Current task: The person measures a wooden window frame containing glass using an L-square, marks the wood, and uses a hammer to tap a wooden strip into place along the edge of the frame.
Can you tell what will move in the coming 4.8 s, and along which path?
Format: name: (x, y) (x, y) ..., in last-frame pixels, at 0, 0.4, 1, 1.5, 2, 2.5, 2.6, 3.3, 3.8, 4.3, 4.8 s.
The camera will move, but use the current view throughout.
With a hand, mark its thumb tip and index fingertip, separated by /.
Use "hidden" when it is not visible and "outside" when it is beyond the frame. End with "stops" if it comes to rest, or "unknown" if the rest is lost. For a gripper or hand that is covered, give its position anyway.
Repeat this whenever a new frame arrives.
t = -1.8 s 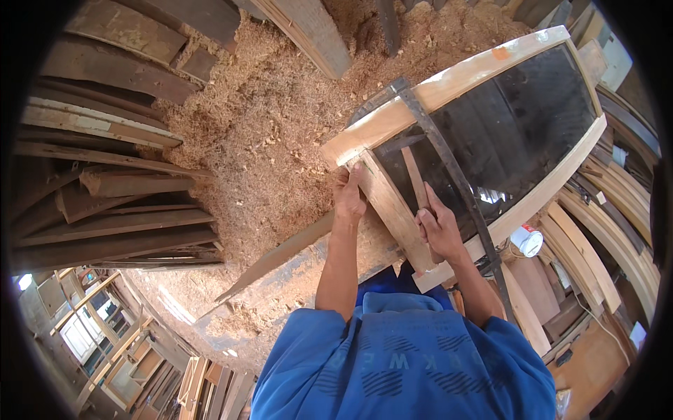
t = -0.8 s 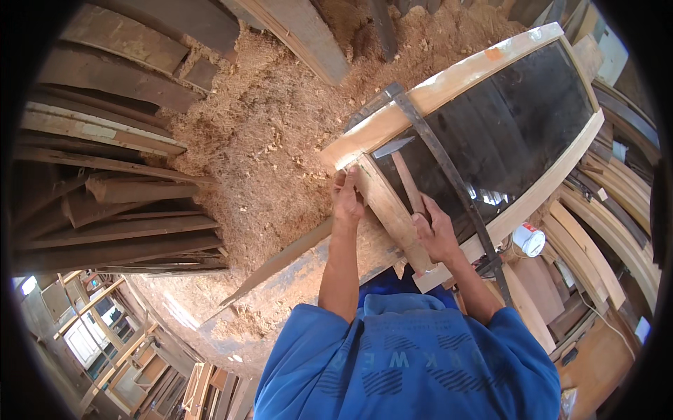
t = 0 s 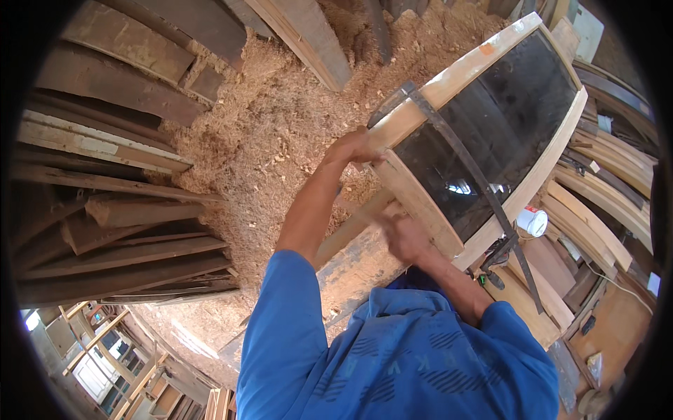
wooden-handled hammer: (363, 213) (368, 193) (382, 237) (422, 308) (439, 296) (429, 306) (445, 295) (531, 210) (504, 222) (443, 265) (440, 268)
left hand: (382, 161)/(363, 133) (386, 162)/(369, 137) (373, 160)/(373, 136) (359, 158)/(351, 127) (353, 154)/(337, 124) (358, 155)/(346, 125) (361, 157)/(349, 126) (425, 281)/(421, 264) (442, 257)/(434, 247) (445, 252)/(439, 241) (450, 250)/(445, 242)
right hand: (384, 236)/(377, 217) (389, 222)/(386, 205) (394, 260)/(396, 244) (441, 321)/(443, 312) (449, 317)/(454, 309) (450, 320)/(453, 311) (454, 315)/(460, 307) (521, 227)/(522, 222) (510, 251)/(509, 233) (474, 265)/(455, 257) (462, 259)/(458, 254)

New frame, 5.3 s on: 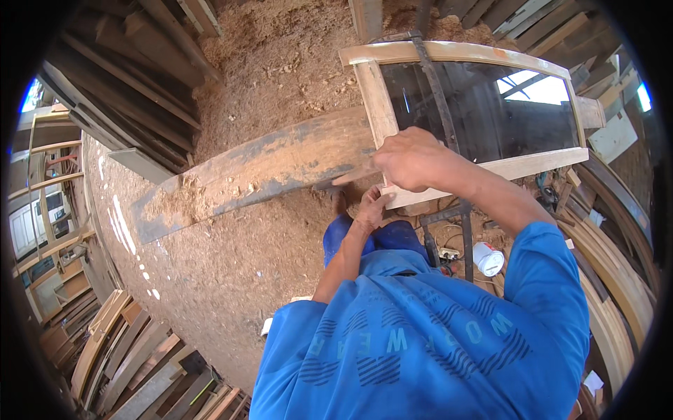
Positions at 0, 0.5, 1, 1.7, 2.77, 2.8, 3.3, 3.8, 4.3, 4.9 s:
wooden-handled hammer: (357, 174) (362, 176) (377, 170) (362, 170) (321, 156) (321, 157) (342, 156) stops
long steel bar clamp: (451, 136) (451, 136) (451, 136) (451, 136) (451, 136) (451, 136) (451, 136) (476, 167) (479, 166) (482, 171)
left hand: (394, 194)/(393, 187) (394, 196)/(394, 187) (392, 192)/(391, 184) (394, 195)/(394, 188) (386, 194)/(383, 187) (386, 194)/(383, 187) (379, 193)/(383, 187) (387, 198)/(381, 188) (400, 210)/(391, 192) (399, 208)/(392, 190)
right hand: (399, 172)/(396, 169) (390, 177)/(386, 174) (398, 178)/(397, 170) (410, 166)/(383, 164) (337, 175)/(330, 157) (337, 176)/(331, 158) (413, 227)/(416, 213) (414, 242)/(424, 240) (409, 241)/(411, 247) (413, 229)/(411, 230)

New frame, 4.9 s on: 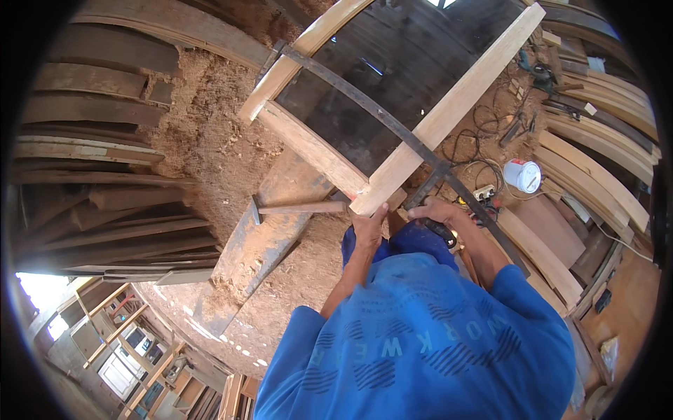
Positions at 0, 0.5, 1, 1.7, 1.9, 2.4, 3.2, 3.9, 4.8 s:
long steel bar clamp: (411, 140) (397, 130) (398, 130) (414, 141) (412, 140) (409, 140) (404, 131) (409, 143) (421, 142)
left hand: (385, 205)/(371, 191) (383, 205)/(371, 194) (358, 195)/(363, 192) (359, 193)/(358, 190) (356, 194)/(358, 191) (339, 193)/(350, 191) (354, 195)/(359, 195) (348, 194)/(354, 192) (349, 186)/(357, 182)
right hand: (408, 216)/(411, 215) (411, 221)/(418, 211) (423, 227)/(429, 220) (422, 230)/(429, 221) (419, 232)/(426, 222) (422, 230)/(428, 221) (426, 233)/(431, 225) (422, 228)/(428, 219) (429, 218)/(431, 209)

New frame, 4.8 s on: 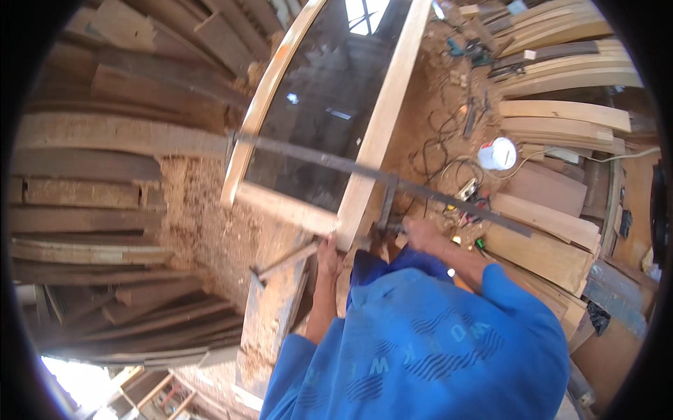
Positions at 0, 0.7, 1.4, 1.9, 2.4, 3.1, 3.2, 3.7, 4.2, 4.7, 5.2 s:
wooden-handled hammer: (286, 262) (286, 262) (286, 262) (286, 262) (286, 262) (286, 262) (286, 262) (286, 262) (283, 278) (397, 147) (509, 114)
long steel bar clamp: (373, 174) (374, 171) (358, 169) (378, 175) (384, 186) (352, 188) (353, 176) (350, 163) (350, 164) (371, 168) (373, 204)
left hand: (329, 234)/(337, 229) (335, 231)/(339, 225) (336, 233)/(338, 230) (337, 239)/(331, 236) (325, 242)/(318, 246) (324, 242)/(323, 242) (329, 238)/(327, 239) (296, 259)/(311, 256) (305, 260)/(306, 260) (404, 197)/(392, 189) (401, 200)/(407, 202)
right hand: (411, 236)/(411, 228) (412, 242)/(414, 229) (416, 234)/(418, 221) (460, 186)/(456, 181) (509, 198)/(508, 197) (438, 217)/(438, 214) (443, 214)/(442, 210) (439, 203)/(444, 195) (438, 203)/(442, 196) (427, 171)/(416, 157) (490, 118)/(488, 127)

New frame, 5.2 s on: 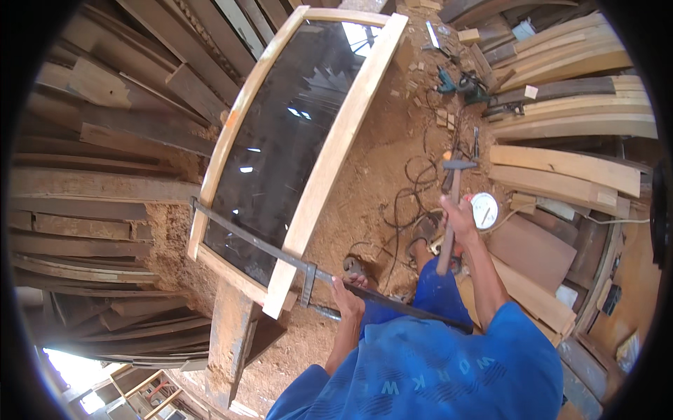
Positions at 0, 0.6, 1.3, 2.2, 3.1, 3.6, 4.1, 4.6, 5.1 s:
wooden-handled hammer: (452, 210) (464, 296) (499, 230) (418, 187) (466, 172) (485, 141) (413, 63) (374, 61) (419, 47)
long steel bar clamp: (313, 272) (311, 253) (309, 262) (302, 254) (294, 254) (279, 244) (249, 215) stops
wooden window frame with glass: (282, 147) (282, 147) (282, 147) (282, 147) (282, 147) (282, 147) (280, 113) (290, 102) (298, 89)
left hand: (332, 278)/(342, 277) (320, 253)/(333, 258) (315, 255)/(325, 260) (328, 252)/(332, 260) (333, 256)/(323, 267) (337, 243)/(314, 270) (345, 132)/(317, 120) (344, 133)/(324, 124) (346, 109)/(320, 103)
right hand: (442, 199)/(440, 207) (418, 288)/(417, 289) (489, 220)/(488, 226) (414, 199)/(421, 194) (468, 185)/(470, 180) (476, 154)/(482, 153) (405, 63)/(406, 71) (370, 57)/(371, 67) (415, 49)/(418, 55)

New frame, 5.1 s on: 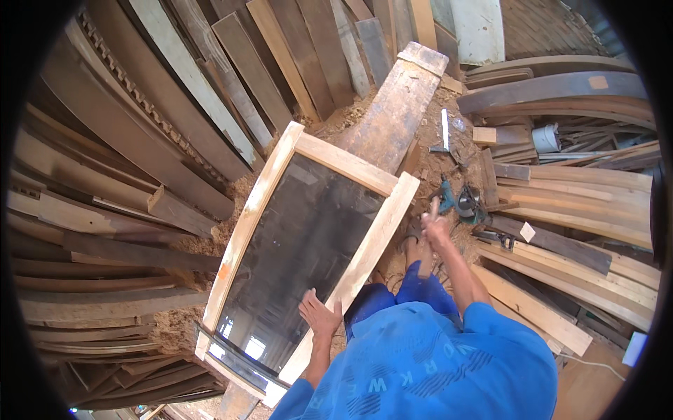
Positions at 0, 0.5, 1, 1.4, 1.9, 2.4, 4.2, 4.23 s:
wooden-handled hammer: (429, 233) (416, 110) (418, 120) stops
wooden window frame with glass: (294, 257) (317, 233) stops
metal L-square: (445, 133) (445, 133) (445, 133) (450, 147) (473, 151) (403, 174) (383, 174) (382, 174)
left hand: (339, 299)/(316, 289) (370, 163)/(352, 147) (364, 161)/(340, 154) (367, 157)/(345, 149) (363, 163)/(346, 155) (359, 178)/(337, 166) (417, 226)/(411, 195) (417, 225)/(410, 195)
right hand: (425, 214)/(426, 219) (418, 133)/(423, 120) (443, 163)/(441, 165) (443, 148)/(443, 152) (469, 184)/(467, 184) (424, 222)/(419, 222) (419, 214)/(416, 211) (419, 214)/(416, 211)

